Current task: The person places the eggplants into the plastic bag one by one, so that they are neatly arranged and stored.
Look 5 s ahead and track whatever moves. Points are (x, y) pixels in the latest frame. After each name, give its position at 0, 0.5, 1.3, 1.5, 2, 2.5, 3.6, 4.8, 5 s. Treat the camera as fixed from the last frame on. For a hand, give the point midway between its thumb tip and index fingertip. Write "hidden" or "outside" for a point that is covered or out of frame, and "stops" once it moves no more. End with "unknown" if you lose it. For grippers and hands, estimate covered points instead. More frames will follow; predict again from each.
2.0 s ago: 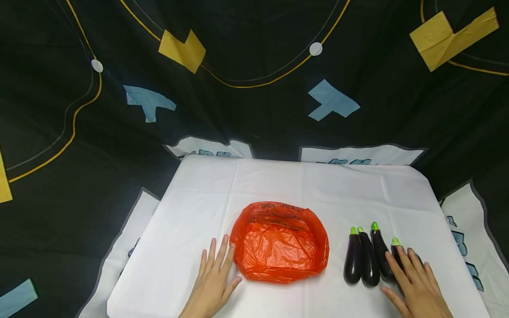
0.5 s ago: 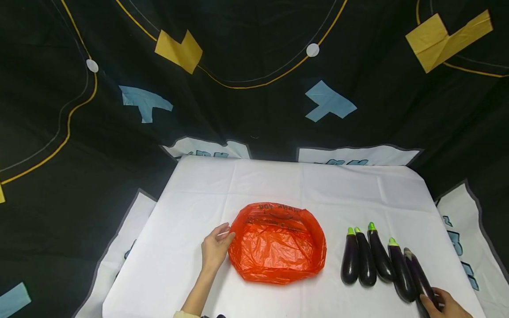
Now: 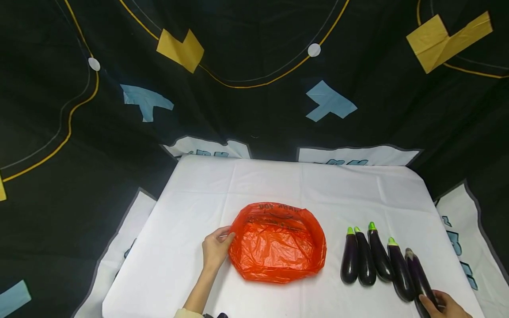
long purple eggplant with a dull stem: hidden (424, 280) (371, 252) (347, 243) (295, 236) (275, 241) (259, 244) stops

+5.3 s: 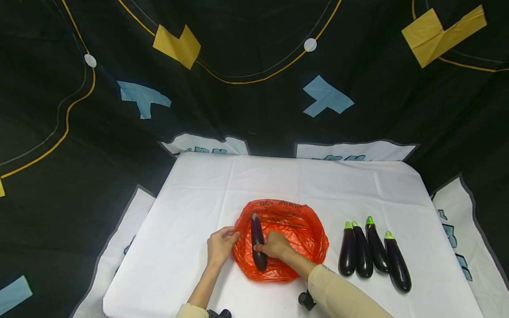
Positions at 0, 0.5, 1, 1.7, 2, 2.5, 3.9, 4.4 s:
right hand: (254, 248) (251, 247) (247, 246) (247, 246) (249, 245) (256, 243) (381, 249) (394, 267)

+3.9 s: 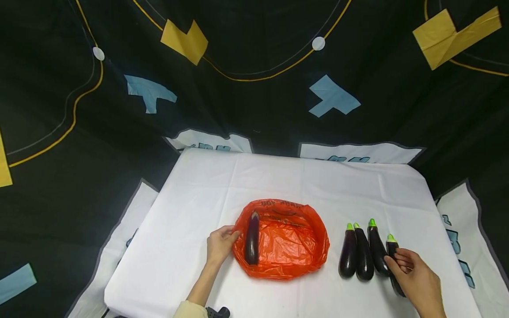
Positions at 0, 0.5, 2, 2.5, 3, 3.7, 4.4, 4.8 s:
dark eggplant with a green stem: (396, 266) (399, 266) (400, 265) (404, 265) (406, 262) (396, 255) (364, 233) (343, 226)
right hand: (383, 252) (396, 270) (399, 270) (403, 270) (405, 268) (394, 256) (362, 237) (340, 229)

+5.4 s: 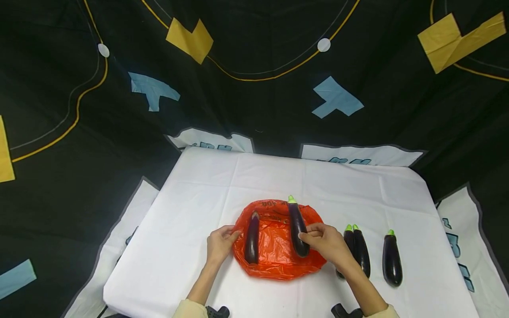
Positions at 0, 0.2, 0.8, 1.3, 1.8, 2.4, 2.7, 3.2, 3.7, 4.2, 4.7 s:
dark eggplant with a green stem: (298, 227) (286, 230) (270, 238) stops
right hand: (295, 232) (282, 235) (267, 241) (265, 244) stops

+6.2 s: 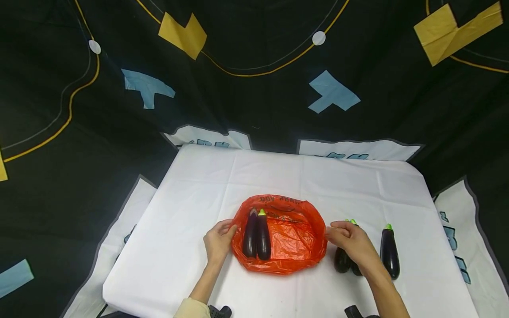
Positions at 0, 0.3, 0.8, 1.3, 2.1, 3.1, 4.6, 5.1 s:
dark eggplant with a green stem: (390, 252) (390, 252) (390, 252) (388, 251) (388, 251) (376, 234) (299, 218) (281, 232)
right hand: (321, 225) (369, 231) (399, 254) (388, 256) (387, 257) (375, 240) (297, 225) (279, 237)

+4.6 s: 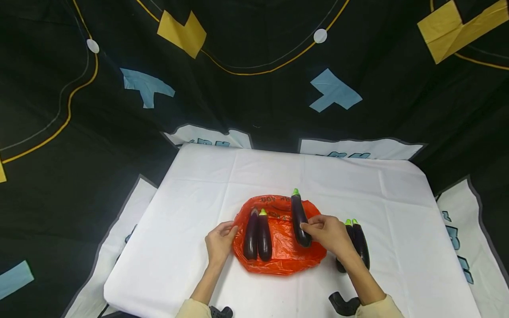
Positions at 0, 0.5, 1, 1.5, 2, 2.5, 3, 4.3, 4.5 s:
dark eggplant with a green stem: (300, 218) (282, 232) (277, 236) stops
right hand: (298, 225) (280, 237) (275, 241) (276, 243) (275, 243) (274, 243) (274, 243) (281, 237) (283, 235)

